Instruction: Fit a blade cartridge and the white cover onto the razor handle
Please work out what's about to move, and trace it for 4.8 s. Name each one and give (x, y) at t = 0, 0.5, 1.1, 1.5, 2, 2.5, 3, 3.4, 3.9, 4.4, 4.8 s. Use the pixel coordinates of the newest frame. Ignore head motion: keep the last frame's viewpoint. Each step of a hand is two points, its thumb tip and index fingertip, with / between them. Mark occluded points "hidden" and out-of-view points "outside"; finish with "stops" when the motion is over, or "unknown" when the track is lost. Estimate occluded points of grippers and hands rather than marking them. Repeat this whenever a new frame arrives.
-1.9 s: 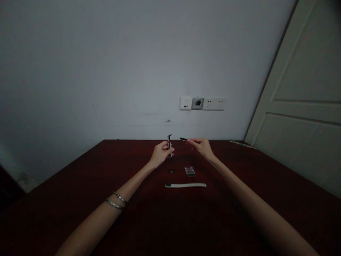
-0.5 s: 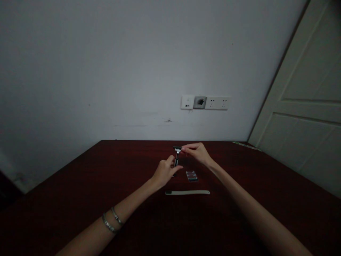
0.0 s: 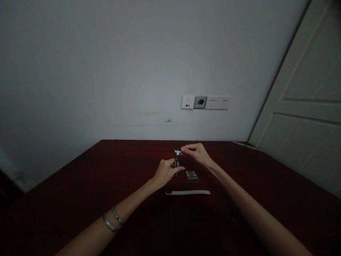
silver and black razor handle: (177, 162) (177, 162) (177, 163) (177, 163) (177, 164) (176, 163) (176, 161) (172, 156) (174, 161) (180, 173) (178, 174)
dark razor blade cartridge: (177, 150) (176, 149) (178, 149) (178, 150) (177, 149) (177, 149) (177, 147) (168, 142) (173, 148) (177, 161) (175, 162)
left hand: (184, 168)/(179, 169) (185, 167)/(179, 170) (184, 166)/(179, 171) (183, 165)/(179, 172) (183, 164)/(179, 172) (182, 163)/(178, 171) (182, 164)/(179, 168) (177, 157)/(177, 153) (179, 160)/(179, 165) (174, 178)/(173, 174) (171, 177)/(171, 177)
right hand: (181, 150)/(180, 152) (180, 149)/(179, 151) (182, 149)/(180, 153) (182, 150)/(180, 154) (181, 150)/(179, 154) (181, 150)/(179, 154) (182, 148)/(178, 148) (183, 150)/(182, 154) (176, 171)/(179, 176) (180, 180)/(183, 183) (179, 182)/(182, 182)

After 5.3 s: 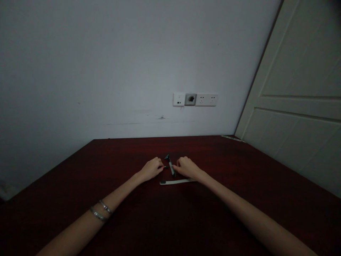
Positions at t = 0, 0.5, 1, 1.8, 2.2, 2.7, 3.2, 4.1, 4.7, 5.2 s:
silver and black razor handle: (171, 167) (171, 167) (171, 167) (171, 167) (171, 167) (171, 167) (171, 167) (171, 166) (183, 153) (219, 158)
dark razor blade cartridge: (167, 157) (167, 157) (167, 157) (167, 157) (167, 157) (167, 157) (167, 157) (167, 157) (178, 145) (214, 152)
dark razor blade cartridge: (164, 168) (175, 161) (181, 162) (184, 164) (184, 164) (184, 165) (183, 166) hidden hidden hidden
left hand: (163, 167)/(164, 170) (173, 161)/(175, 164) (179, 161)/(180, 164) (182, 170)/(183, 160) (183, 172)/(184, 162) (183, 171)/(184, 163) (182, 172)/(184, 164) (165, 146)/(166, 145) (172, 151)/(172, 150) (183, 171)/(183, 158)
right hand: (173, 166)/(178, 170) (180, 159)/(178, 161) (184, 161)/(183, 162) (188, 163)/(188, 165) (188, 165)/(187, 166) (188, 166)/(187, 167) (186, 166)/(184, 166) (168, 167)/(171, 164) (185, 156)/(185, 157) (220, 160)/(221, 163)

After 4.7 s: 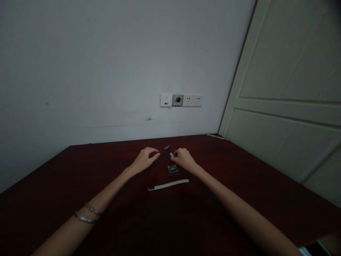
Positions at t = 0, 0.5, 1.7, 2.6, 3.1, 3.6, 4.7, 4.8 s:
silver and black razor handle: (172, 155) (206, 158) hidden (207, 161) stops
dark razor blade cartridge: (167, 147) (201, 151) stops
clear plastic cartridge case: (173, 169) (173, 168) (181, 167) (214, 157) (215, 158) stops
long white toothbrush: (169, 184) (169, 184) (169, 184) (169, 184) (169, 184) (168, 184) (178, 176) (180, 176)
left hand: (160, 154)/(160, 153) (172, 174)/(171, 160) (180, 174)/(182, 155) (173, 167)/(175, 162) (171, 175)/(173, 171) (173, 182)/(174, 180) (177, 178)/(177, 179) (179, 178)/(180, 178)
right hand: (173, 158)/(174, 158) (206, 159)/(207, 162) (190, 177)/(181, 158) (221, 163)/(212, 155) unknown

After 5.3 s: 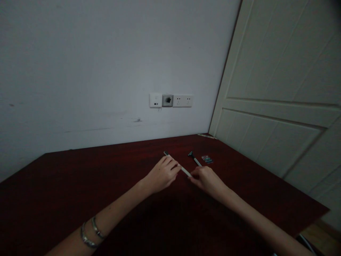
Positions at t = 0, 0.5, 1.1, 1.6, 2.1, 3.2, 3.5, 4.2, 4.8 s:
long white toothbrush: (182, 168) (205, 161) (205, 164) stops
left hand: (177, 174)/(182, 169) (174, 174)/(176, 170) (172, 175)/(173, 171) (168, 175)/(169, 172) (138, 175)/(140, 169) (135, 179)/(136, 170) stops
right hand: (191, 177)/(192, 180) (208, 168)/(211, 171) (209, 169)/(211, 171) (208, 168)/(212, 170) (177, 163)/(180, 165) (162, 171)/(159, 166) (162, 171)/(159, 166) (181, 153)/(179, 151) (198, 163)/(200, 164)

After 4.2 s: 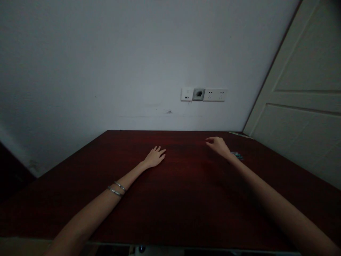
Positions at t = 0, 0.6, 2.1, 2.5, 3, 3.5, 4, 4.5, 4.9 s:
silver and black razor handle: (225, 155) (225, 155) (190, 142) (187, 141) (170, 148) (169, 152) stops
dark razor blade cartridge: (218, 147) (218, 146) (182, 132) (181, 131) (170, 137) (168, 143) (170, 145) stops
left hand: (165, 155)/(166, 150) (165, 155)/(165, 150) (190, 140)/(189, 144) (187, 138)/(187, 141) (171, 145)/(168, 147) (169, 150)/(166, 152) (171, 151)/(167, 152) (172, 146)/(167, 150) (167, 139)/(165, 145)
right hand: (207, 143)/(206, 141) (224, 156)/(227, 157) (191, 148)/(190, 148) (187, 148)/(189, 147) (198, 146)/(203, 152) (201, 150)/(206, 157) (207, 152)/(211, 159) (226, 152)/(229, 155) (231, 157)/(236, 160)

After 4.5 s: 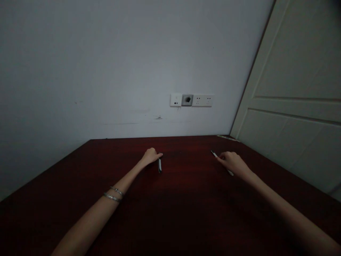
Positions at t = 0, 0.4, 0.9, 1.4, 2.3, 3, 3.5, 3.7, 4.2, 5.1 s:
clear plastic cartridge case: (226, 160) (226, 160) (226, 160) (226, 160) (226, 160) (227, 159) (227, 159) (227, 159) (219, 152) (184, 160)
long white toothbrush: (222, 162) (222, 162) (222, 162) (204, 160) (172, 166) (176, 167) stops
left hand: (162, 154)/(157, 159) (157, 148)/(155, 155) (158, 153)/(155, 160) (158, 154)/(155, 160) (158, 155)/(156, 161) (161, 150)/(160, 155) (172, 152)/(170, 158) (174, 153)/(172, 158) (179, 156)/(176, 157) (184, 169)/(182, 159)
right hand: (217, 158)/(219, 161) (222, 162)/(227, 165) (222, 165)/(224, 166) (204, 163)/(209, 168) (171, 170)/(175, 171) (215, 154)/(213, 151) (233, 164)/(223, 153) (232, 164)/(223, 154) (222, 156)/(218, 146) (190, 167)/(184, 152)

